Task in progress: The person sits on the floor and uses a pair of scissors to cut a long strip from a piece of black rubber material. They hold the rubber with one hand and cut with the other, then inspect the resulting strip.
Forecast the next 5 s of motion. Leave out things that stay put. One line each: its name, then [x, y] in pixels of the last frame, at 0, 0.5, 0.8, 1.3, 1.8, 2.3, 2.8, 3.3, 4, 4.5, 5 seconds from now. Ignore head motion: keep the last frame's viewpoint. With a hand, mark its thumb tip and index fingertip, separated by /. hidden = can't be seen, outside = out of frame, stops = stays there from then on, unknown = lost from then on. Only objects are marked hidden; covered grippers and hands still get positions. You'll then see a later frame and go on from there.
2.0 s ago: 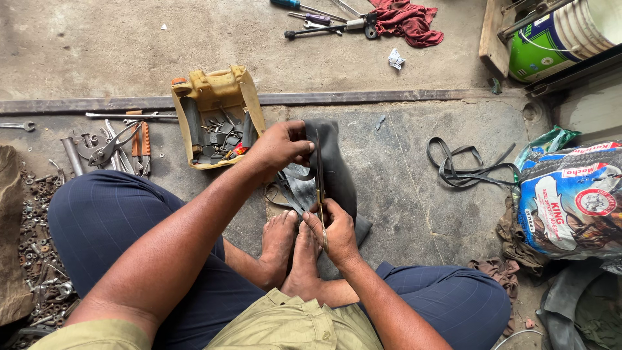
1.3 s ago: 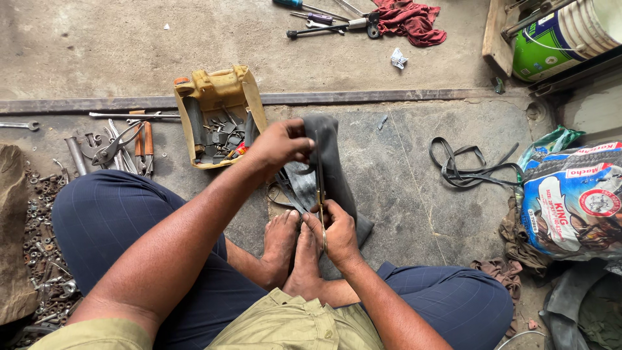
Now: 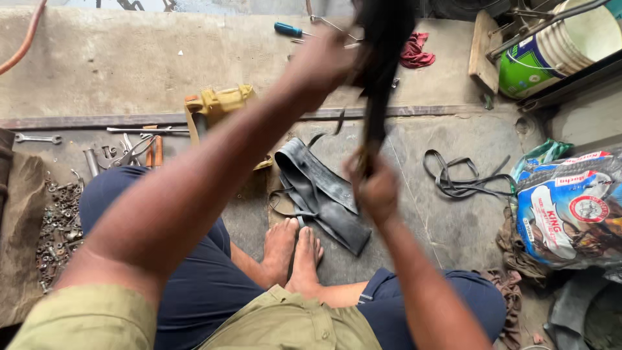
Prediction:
brass-handled scissors: [366, 151] [309, 210] stops
wide black rubber tube piece: [340, 165] [326, 193] stops
left hand: [359, 47]/[350, 45] [302, 171]/[307, 159] [303, 165]/[305, 162] [300, 166]/[301, 163] [300, 164]/[300, 162] [302, 168]/[304, 161] [301, 163]/[300, 162] [299, 162]/[294, 160] [299, 160]/[297, 166] [298, 158]/[297, 164] [305, 167]/[300, 171]
right hand: [348, 158]/[351, 158] [297, 229]/[305, 230] stops

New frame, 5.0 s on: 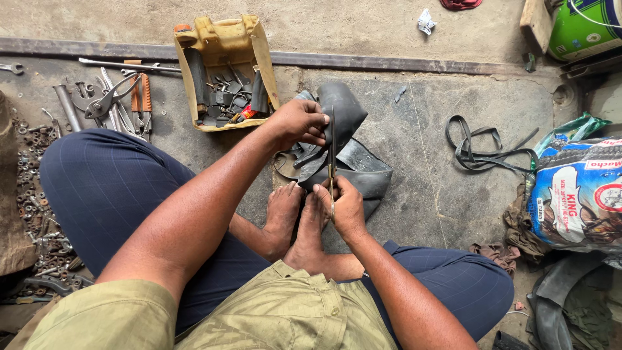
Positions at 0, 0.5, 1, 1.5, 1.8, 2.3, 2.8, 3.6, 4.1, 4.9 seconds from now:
left hand: [327, 118]/[321, 122] [322, 108]/[320, 117] [321, 106]/[319, 115] [330, 116]/[324, 124] [323, 105]/[320, 113] [323, 105]/[320, 113] [328, 114]/[322, 122] [324, 107]/[320, 114] stops

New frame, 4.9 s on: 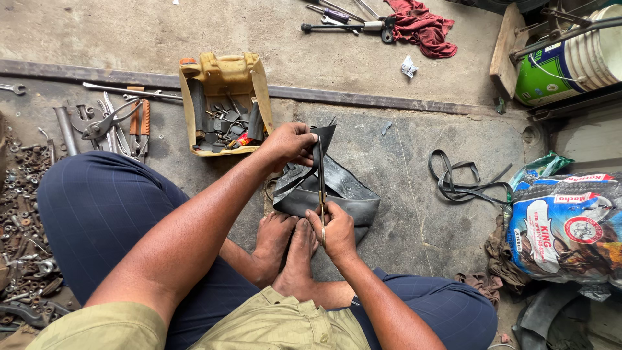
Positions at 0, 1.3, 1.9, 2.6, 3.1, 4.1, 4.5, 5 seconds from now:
brass-handled scissors: [323, 196] [324, 196] [326, 194] [324, 195] [325, 195] [370, 194] [390, 205] [397, 212]
wide black rubber tube piece: [332, 183] [333, 185] [334, 185] [333, 185] [334, 185] [323, 189] [327, 189] [353, 200]
long thin black rubber strip: hidden hidden hidden hidden hidden [291, 181] [291, 179] [320, 176]
left hand: [316, 137]/[311, 144] [319, 141]/[316, 147] [324, 150]/[321, 152] [320, 148]/[318, 151] [323, 154]/[321, 157] [312, 137]/[310, 142] [309, 131]/[309, 135] [330, 118]/[329, 122]
right hand: [307, 213]/[318, 217] [308, 211]/[319, 216] [310, 208]/[320, 211] [310, 209]/[322, 215] [309, 208]/[320, 214] [352, 200]/[371, 201] [375, 226]/[400, 219] [291, 188]/[288, 190]

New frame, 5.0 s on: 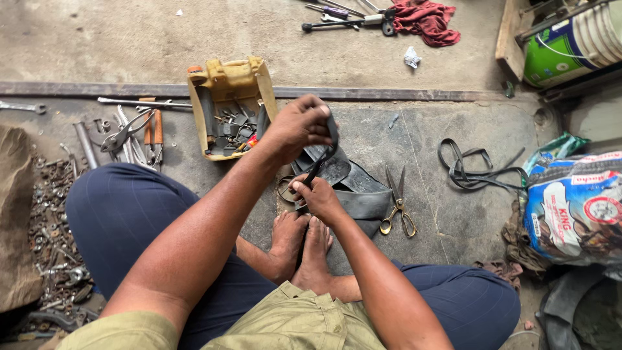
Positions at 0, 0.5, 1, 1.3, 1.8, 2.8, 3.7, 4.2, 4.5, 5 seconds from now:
wide black rubber tube piece: [350, 190] [350, 190] [350, 190] [350, 190] [347, 180] [340, 179] [348, 178] [341, 173] [359, 178] [350, 177]
long thin black rubber strip: [316, 167] [435, 135] [390, 151] [393, 140] [440, 146] [493, 153] [491, 165] stops
left hand: [325, 109]/[324, 113] [328, 155]/[325, 151] [395, 157]/[391, 164] [365, 131]/[372, 135] [329, 187]/[329, 167] [309, 173]/[312, 173] [360, 192]/[356, 192] [342, 193]/[355, 172] [348, 190]/[349, 180] [355, 180]/[352, 176]
right hand: [292, 183]/[290, 186] [604, 124]/[585, 126] [358, 189]/[363, 165] [422, 133]/[402, 147] [328, 227]/[334, 217] [447, 164]/[453, 158] [383, 168]/[379, 161] [360, 184]/[372, 154] [393, 161]/[386, 159] [368, 179]/[371, 171]

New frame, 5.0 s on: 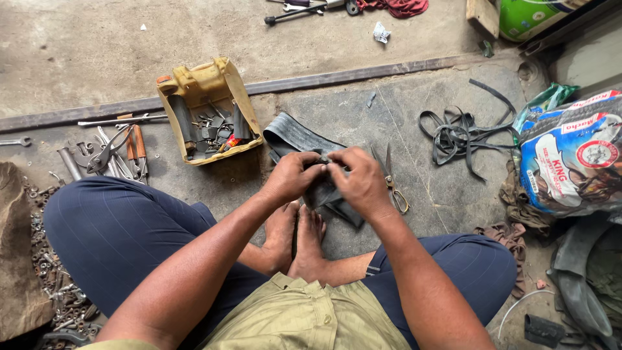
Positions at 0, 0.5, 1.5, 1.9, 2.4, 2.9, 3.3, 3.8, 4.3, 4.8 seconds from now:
left hand: [322, 167]/[321, 163] [325, 172]/[324, 168] [326, 175]/[327, 170] [325, 167]/[328, 168] [329, 173]/[331, 171] [329, 172]/[328, 174] [331, 168]/[330, 169] [333, 178]/[333, 173] [331, 164]/[331, 169] [331, 177]/[332, 176]
right hand: [333, 164]/[334, 155] [327, 167]/[330, 161] [336, 162]/[334, 161] [323, 159]/[324, 151] [332, 154]/[328, 154] [332, 155]/[330, 153] [330, 154]/[328, 151] [334, 151]/[331, 155] [328, 156]/[329, 146] [335, 152]/[335, 155]

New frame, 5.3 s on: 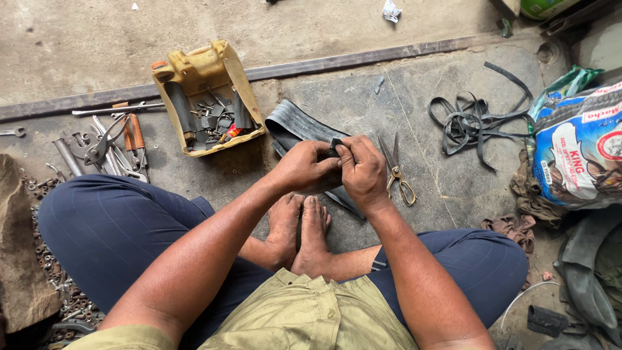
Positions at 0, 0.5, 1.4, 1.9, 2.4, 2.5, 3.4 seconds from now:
wide black rubber tube piece: [325, 156] [323, 158] [331, 159] [338, 156] [337, 158] [333, 160] [344, 148]
left hand: [337, 164]/[335, 162] [338, 165]/[338, 164] [348, 188]/[354, 179] [329, 161]/[340, 136] [333, 156]/[341, 143] [332, 147]/[338, 145] [330, 145]/[320, 136]
right hand: [340, 144]/[341, 142] [337, 149]/[338, 146] [372, 134]/[371, 130] [391, 126]/[353, 127] [357, 141]/[357, 130] [355, 142]/[350, 136] [369, 134]/[369, 125]

